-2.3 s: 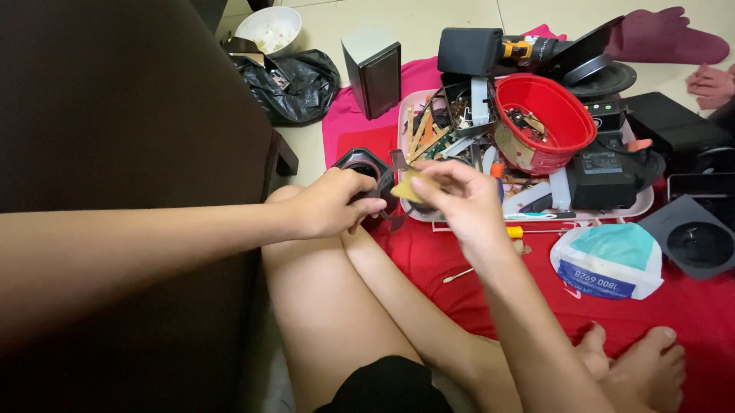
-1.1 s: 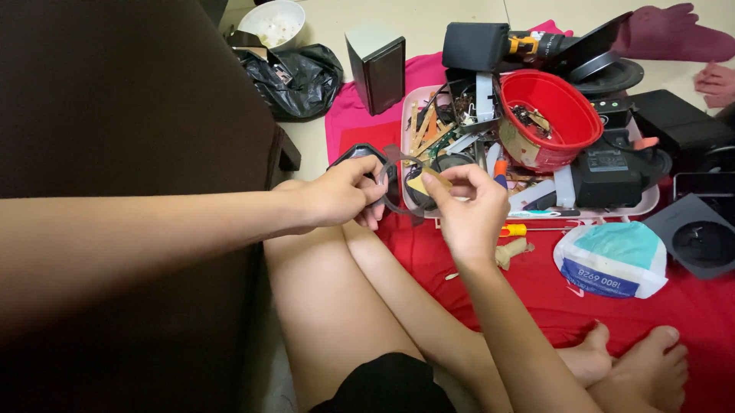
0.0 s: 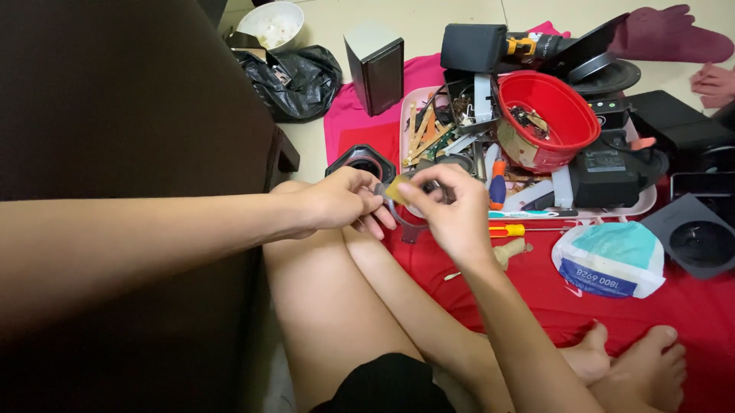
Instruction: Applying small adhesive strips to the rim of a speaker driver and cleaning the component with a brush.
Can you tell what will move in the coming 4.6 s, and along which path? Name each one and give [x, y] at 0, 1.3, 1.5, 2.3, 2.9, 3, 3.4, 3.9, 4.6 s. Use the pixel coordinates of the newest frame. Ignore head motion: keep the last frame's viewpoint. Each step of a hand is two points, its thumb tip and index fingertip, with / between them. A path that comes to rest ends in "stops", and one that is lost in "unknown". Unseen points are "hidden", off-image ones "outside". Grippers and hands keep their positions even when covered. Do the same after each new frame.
dark plastic ring with tabs: [411, 204] [443, 247] [449, 251] [477, 298] [469, 301] [469, 303] [473, 302] [484, 296] [484, 290]
small yellow adhesive sheet: [399, 189] [445, 222] [447, 232] [477, 274] [467, 274] [465, 277] [476, 282] [477, 268] [484, 255]
left hand: [376, 196]/[383, 202] [431, 216]/[440, 242] [438, 223]/[443, 244] [456, 253]/[462, 265] [455, 281]/[463, 274] [455, 281]/[464, 274] [456, 280]/[468, 271] [460, 277]/[471, 269] [466, 272]/[480, 272]
right hand: [402, 187]/[412, 180] [452, 218]/[454, 221] [451, 228]/[451, 233] [478, 276]/[483, 277] [474, 279]/[478, 279] [472, 280]/[476, 281] [473, 279]/[479, 285] [480, 267]/[490, 274] [487, 257]/[499, 262]

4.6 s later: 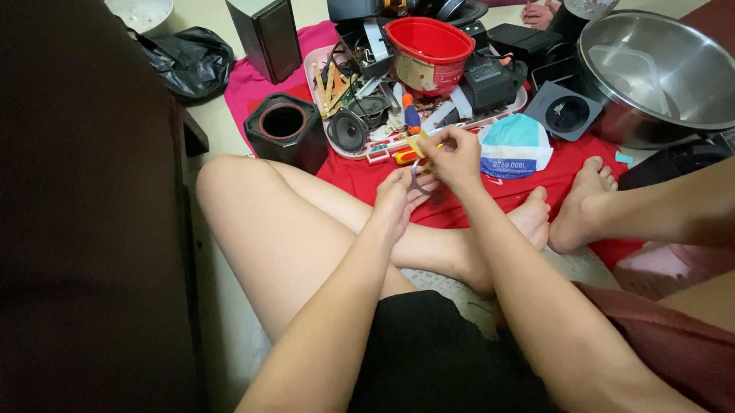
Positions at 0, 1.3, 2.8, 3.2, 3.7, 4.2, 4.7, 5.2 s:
dark plastic ring with tabs: [427, 177] [401, 182] [404, 181] [401, 182] [403, 176] [421, 179] [430, 172] [427, 167]
small yellow adhesive sheet: [418, 143] [407, 160] [410, 159] [404, 165] [425, 143] [429, 152] [443, 150] [441, 150]
left hand: [407, 168]/[418, 166] [388, 174]/[396, 171] [388, 169]/[398, 174] [400, 171]/[396, 172] [393, 170]/[400, 169] [392, 163]/[394, 165] [401, 191]/[402, 179] [397, 182]/[395, 183]
right hand: [420, 143]/[432, 145] [412, 157]/[419, 149] [412, 153]/[411, 138] [395, 175]/[393, 158] [413, 146]/[419, 138] [423, 155]/[427, 144] [438, 152]/[437, 139] [436, 152]/[421, 137]

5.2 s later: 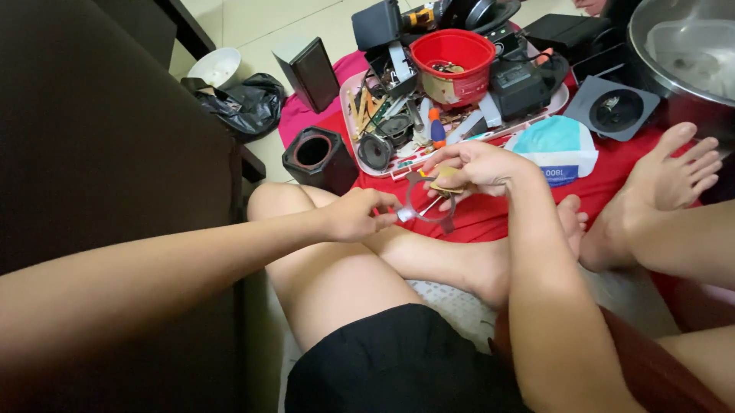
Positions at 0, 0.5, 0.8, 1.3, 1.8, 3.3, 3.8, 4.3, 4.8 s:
dark plastic ring with tabs: [430, 200] [428, 203] [425, 214] [425, 230] [405, 238] [362, 184] [341, 191] [329, 196] [275, 194]
small yellow adhesive sheet: [448, 180] [440, 175] [434, 180] [428, 201] [405, 206] [376, 158] [352, 164] [337, 167] [297, 164]
left hand: [394, 218]/[396, 218] [401, 230]/[400, 224] [396, 240]/[398, 240] [404, 261]/[384, 245] [408, 271]/[386, 227] [225, 175]/[235, 184] [218, 176]/[229, 190] [231, 185]/[238, 192] [254, 179]/[246, 170]
right hand: [440, 183]/[427, 167] [437, 182]/[426, 162] [426, 188]/[422, 173] [422, 210]/[421, 192] [402, 215]/[393, 195] [375, 164]/[372, 155] [348, 171]/[345, 164] [334, 174]/[330, 165] [295, 172]/[284, 159]

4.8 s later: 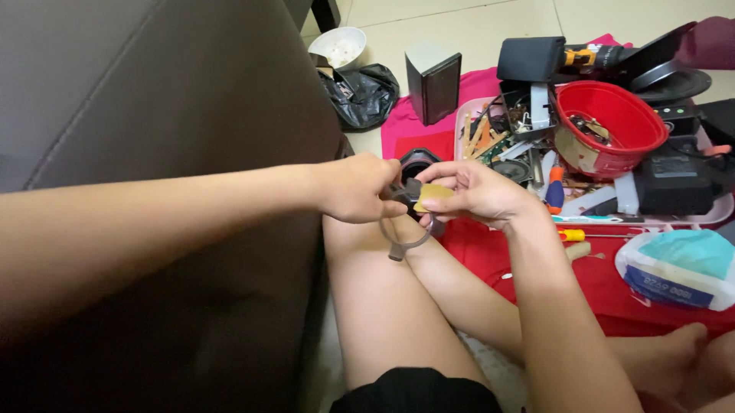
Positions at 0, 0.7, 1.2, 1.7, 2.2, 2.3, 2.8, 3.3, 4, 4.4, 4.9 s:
dark plastic ring with tabs: [407, 224] [405, 228] [400, 221] [403, 202] [420, 182] [419, 180] [416, 175] [420, 174] [421, 175] [420, 176] [392, 195]
small yellow adhesive sheet: [433, 196] [426, 199] [422, 193] [435, 183] [450, 166] [451, 166] [444, 169] [456, 166] [459, 167] [458, 167] [426, 187]
left hand: [401, 211]/[388, 193] [385, 214]/[378, 214] [382, 206]/[386, 185] [389, 185]/[392, 161] [396, 167]/[401, 151] [397, 166]/[401, 152] [392, 164]/[396, 153] [366, 194]/[362, 182] [367, 187]/[362, 183] [366, 190]/[364, 186] [383, 189]/[379, 189]
right hand: [430, 205]/[419, 185] [421, 207]/[410, 187] [417, 203]/[408, 183] [428, 188]/[425, 178] [441, 173]/[441, 162] [440, 173]/[441, 161] [435, 173]/[436, 160] [449, 171]/[451, 159] [452, 171]/[453, 158] [451, 174]/[451, 161] [419, 195]/[417, 179]

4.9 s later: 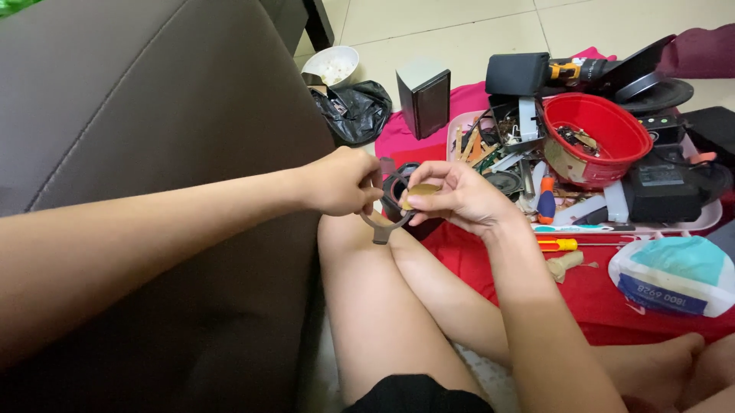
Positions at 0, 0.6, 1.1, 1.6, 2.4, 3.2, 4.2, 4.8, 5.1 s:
dark plastic ring with tabs: [387, 202] [404, 207] [403, 217] [405, 218] [403, 206] [411, 204] [417, 209] [419, 212] [409, 214]
small yellow adhesive sheet: [420, 194] [434, 187] [425, 185] [427, 184] [433, 189] [439, 193] [448, 190] [447, 193] [444, 196]
left hand: [379, 196]/[374, 196] [383, 200]/[379, 203] [371, 229]/[368, 217] [370, 239]/[364, 234] [370, 213]/[362, 223] [378, 196]/[376, 186] [384, 215]/[376, 197] [396, 215]/[394, 231] [391, 201]/[391, 219]
right hand: [414, 201]/[412, 186] [428, 194]/[424, 175] [422, 193]/[416, 179] [424, 193]/[418, 178] [431, 201]/[424, 179] [433, 201]/[428, 190] [437, 199]/[430, 190] [441, 199]/[437, 199] [436, 203]/[433, 216]

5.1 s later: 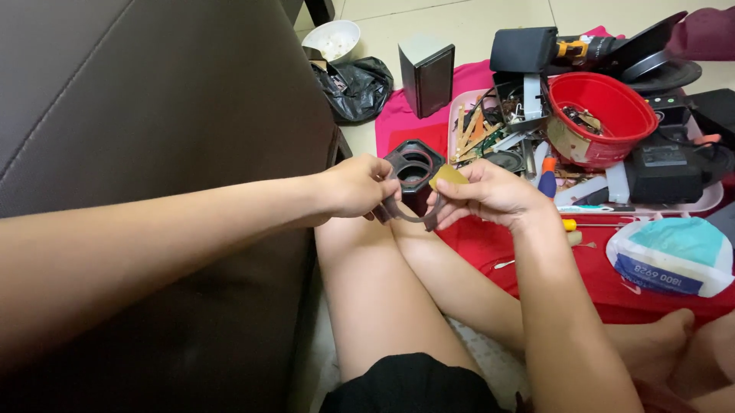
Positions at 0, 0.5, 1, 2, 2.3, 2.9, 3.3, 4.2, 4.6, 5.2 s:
dark plastic ring with tabs: [411, 195] [404, 203] [408, 208] [411, 197] [421, 198] [426, 205] [408, 202] [414, 180] [410, 195] [391, 182]
small yellow adhesive sheet: [448, 178] [452, 153] [429, 191] [446, 183] [448, 180] [449, 164] [441, 151] [440, 163] [441, 172] [438, 181]
left hand: [394, 182]/[393, 199] [384, 189]/[386, 205] [393, 188]/[399, 200] [392, 192]/[391, 205] [397, 204]/[395, 200] [398, 199]/[410, 203] [389, 195]/[395, 195] [409, 186]/[394, 180] [405, 197]/[396, 198] [398, 178]/[398, 180]
right hand: [439, 185]/[435, 198] [453, 151]/[451, 158] [428, 195]/[428, 188] [444, 186]/[431, 164] [448, 184]/[441, 183] [453, 167]/[444, 181] [451, 162]/[435, 173] [447, 174]/[441, 173] [443, 180]/[440, 183] [439, 181]/[444, 185]

